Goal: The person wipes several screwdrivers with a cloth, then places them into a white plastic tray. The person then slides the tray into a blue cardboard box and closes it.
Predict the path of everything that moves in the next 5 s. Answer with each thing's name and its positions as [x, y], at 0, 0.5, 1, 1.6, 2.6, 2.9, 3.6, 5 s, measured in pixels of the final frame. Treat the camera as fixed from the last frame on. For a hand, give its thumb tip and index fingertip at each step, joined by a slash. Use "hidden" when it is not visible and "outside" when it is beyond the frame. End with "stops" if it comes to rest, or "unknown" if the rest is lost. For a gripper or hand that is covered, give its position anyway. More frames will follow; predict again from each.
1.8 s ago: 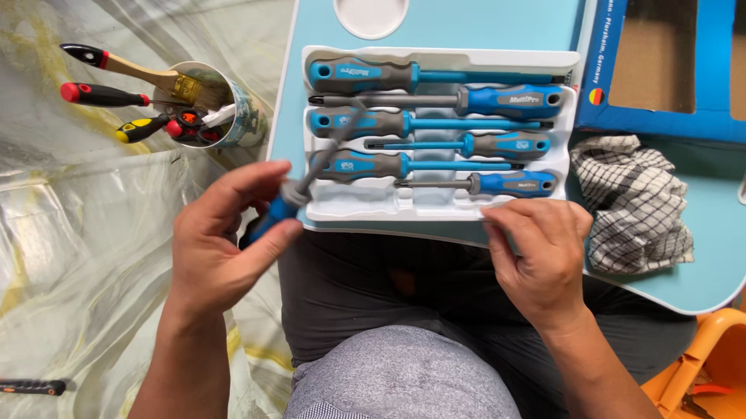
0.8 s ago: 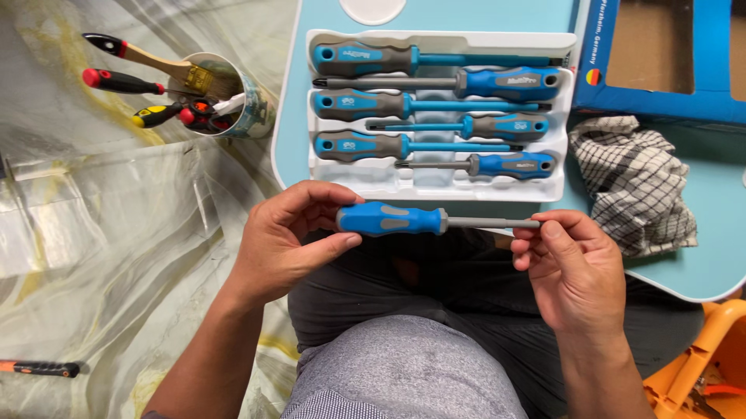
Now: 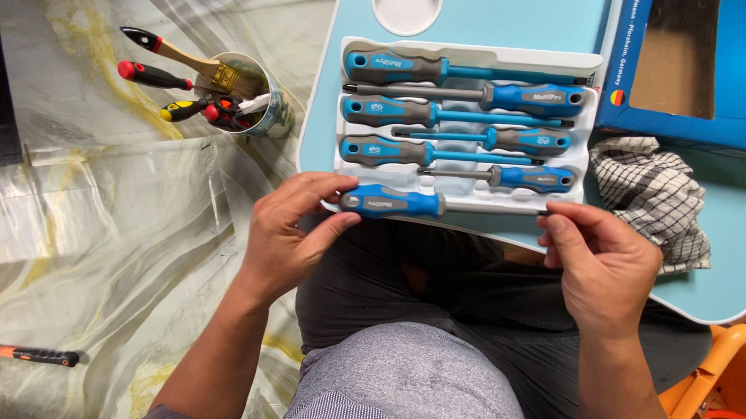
blue-handled screwdriver with grey shaft: [442, 205] [425, 179] [432, 187] [429, 184] [431, 226] [430, 225] [431, 225] [427, 217]
left hand: [356, 216]/[354, 181] [334, 189]/[326, 150] [353, 198]/[350, 165] [351, 191]/[351, 158] [351, 231]/[350, 196] [351, 231]/[351, 195] [352, 230]/[353, 196] [349, 223]/[345, 185]
right hand: [554, 218]/[553, 206] [539, 204]/[542, 173] [518, 196]/[518, 184] [518, 194]/[521, 181] [521, 240]/[528, 233] [519, 239]/[525, 232] [523, 240]/[525, 231] [518, 232]/[524, 224]

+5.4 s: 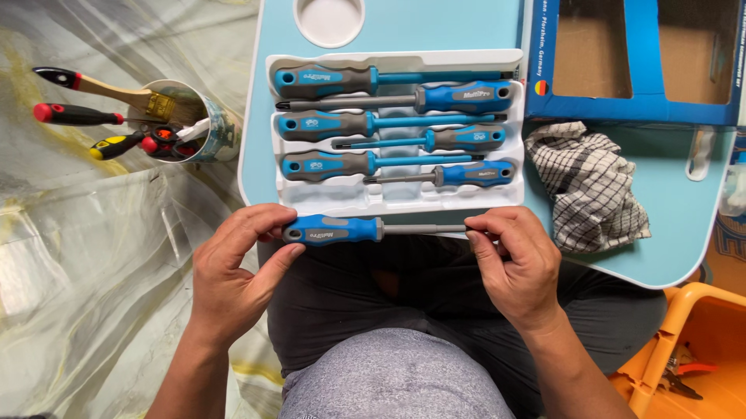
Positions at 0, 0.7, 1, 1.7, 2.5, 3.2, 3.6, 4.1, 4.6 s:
blue-handled screwdriver with grey shaft: [379, 228] [400, 245] [397, 241] [376, 199] [378, 202] [382, 229] [308, 169] [297, 155] [273, 133]
small teal-shafted screwdriver: [421, 141] [421, 141] [421, 141] [421, 141] [421, 141] [421, 141] [421, 141] [417, 139] [469, 123]
left hand: [302, 246]/[291, 213] [327, 275]/[326, 233] [321, 268]/[316, 231] [300, 220]/[290, 192] [309, 225]/[295, 187] [315, 259]/[308, 218] [253, 224]/[231, 184] [243, 215]/[225, 182] [226, 204]/[213, 173]
right hand: [469, 230]/[472, 221] [489, 234]/[491, 226] [487, 233]/[489, 226] [465, 194]/[468, 192] [468, 198]/[470, 191] [469, 218]/[475, 210] [495, 158]/[495, 130] [484, 151]/[484, 121] [517, 172]/[514, 132]

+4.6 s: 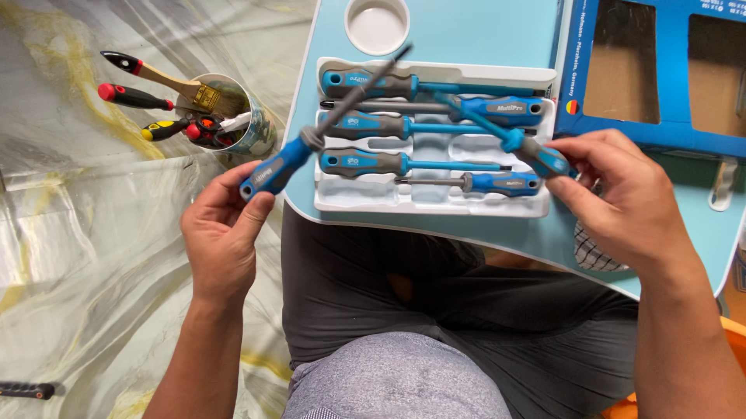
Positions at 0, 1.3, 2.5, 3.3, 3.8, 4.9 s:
blue-handled screwdriver with grey shaft: [318, 133] [350, 81] [469, 146] [451, 151] stops
small teal-shafted screwdriver: [504, 134] [423, 245] [256, 130] [366, 100] [334, 96] [352, 143]
left hand: [270, 193]/[260, 165] [325, 171]/[310, 146] [187, 134]/[278, 159] [369, 144]/[350, 139] [347, 136]/[325, 134] [333, 166]/[333, 134]
right hand: [545, 184]/[543, 146] [378, 245]/[375, 186] [499, 177]/[501, 144] [487, 169]/[483, 139] [502, 164]/[502, 140] [511, 160]/[509, 135]

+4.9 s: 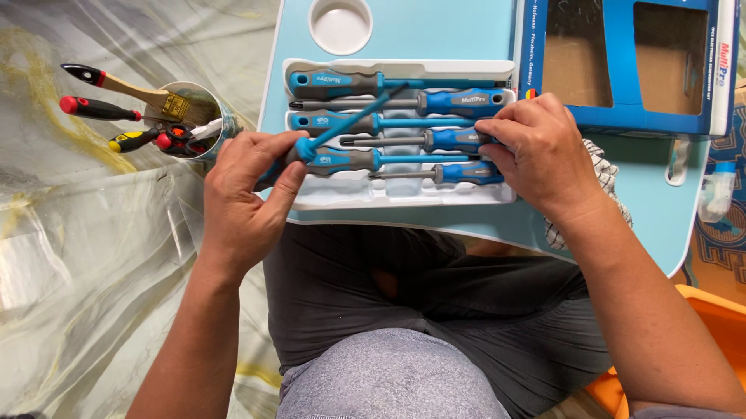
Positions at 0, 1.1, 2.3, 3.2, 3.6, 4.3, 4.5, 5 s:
blue-handled screwdriver with grey shaft: [423, 140] [433, 128] stops
small teal-shafted screwdriver: [319, 140] [373, 188] [377, 184] [407, 158] stops
left hand: [303, 164]/[301, 133] [318, 209]/[308, 172] [340, 210]/[334, 183] [347, 201]/[346, 170] [371, 199]/[376, 181] [378, 180]/[380, 162] [405, 194]/[408, 170] [592, 315]/[614, 307]
right hand: [483, 149]/[478, 125] [453, 187]/[448, 181] [461, 197]/[456, 184] [559, 197]/[581, 173] [539, 201]/[567, 177] [499, 199]/[516, 175] [551, 218]/[567, 204] [724, 332]/[727, 326]

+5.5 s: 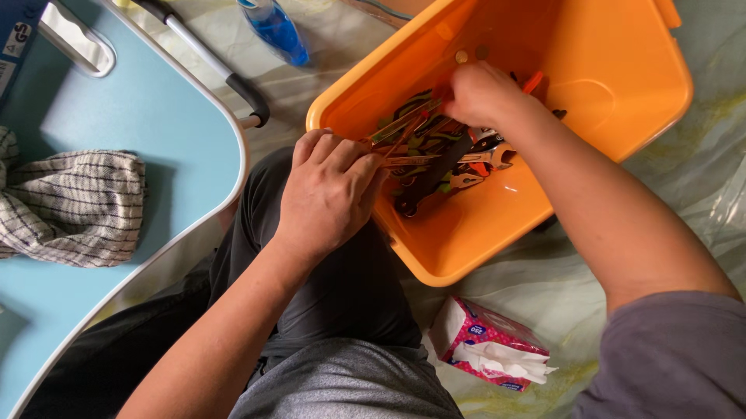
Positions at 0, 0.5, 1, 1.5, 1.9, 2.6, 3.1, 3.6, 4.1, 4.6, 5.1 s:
checkered cloth: [70, 206] [70, 206] [70, 206] [70, 206] [70, 206] [242, 255] [231, 305] [250, 251] [257, 281] [238, 305] [228, 288]
clear tester screwdriver with red cap: hidden hidden [488, 80] [232, 212] [74, 334] [192, 332] [179, 323] [181, 347] [210, 346] [168, 317] [175, 352]
left hand: [384, 174]/[377, 161] [393, 159]/[386, 152] [390, 175]/[385, 164] [257, 250]/[262, 224] [79, 359]/[79, 314] [201, 355]/[189, 335] [187, 361]/[201, 346] [181, 365]/[191, 354] [199, 357]/[225, 354] [174, 364]/[189, 353] [167, 368]/[182, 355]
right hand: [444, 108]/[440, 94] [441, 107]/[435, 99] [532, 98]/[519, 97] [283, 258]/[269, 249] [107, 236]/[45, 183] [172, 306]/[164, 292] [187, 360]/[119, 370] [187, 286]/[162, 279] [188, 297]/[174, 302] [201, 353]/[153, 356] [183, 337]/[141, 335]

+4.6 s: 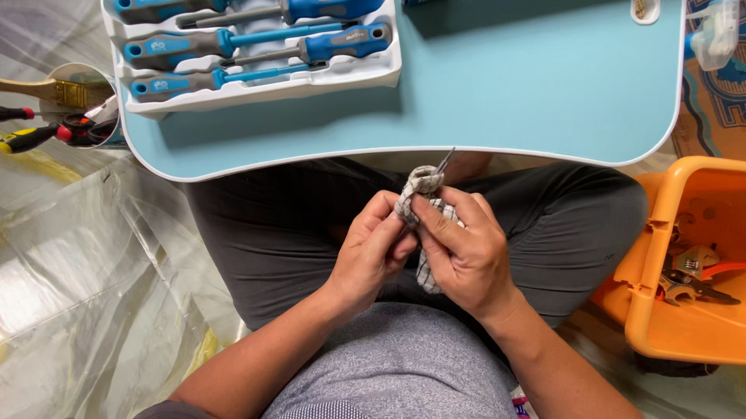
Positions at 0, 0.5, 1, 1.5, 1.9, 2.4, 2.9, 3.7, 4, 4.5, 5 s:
checkered cloth: [424, 215] [436, 197] [399, 216] [423, 226] [416, 231] [392, 202] [425, 290] [425, 287] [410, 235] [408, 280] [415, 245]
clear tester screwdriver with red cap: [434, 178] [411, 205] [365, 175] [368, 194] [365, 194] [362, 193] [387, 222] [387, 216] [385, 202] [373, 202] [374, 179]
left hand: [400, 212]/[412, 215] [397, 211]/[409, 212] [369, 191]/[379, 172] [380, 204]/[388, 184] [377, 202]/[383, 187] [381, 212]/[382, 191] [388, 236]/[400, 226] [388, 233]/[398, 221] [397, 222]/[393, 210] [369, 205]/[380, 189] [365, 199]/[377, 161]
right hand: [428, 223]/[421, 194] [441, 201]/[438, 173] [396, 244]/[398, 204] [415, 217]/[416, 188] [409, 223]/[409, 193] [395, 225]/[391, 188] [406, 240]/[397, 265] [410, 236]/[392, 255] [389, 238]/[407, 226] [401, 242]/[377, 248] [430, 225]/[420, 191]

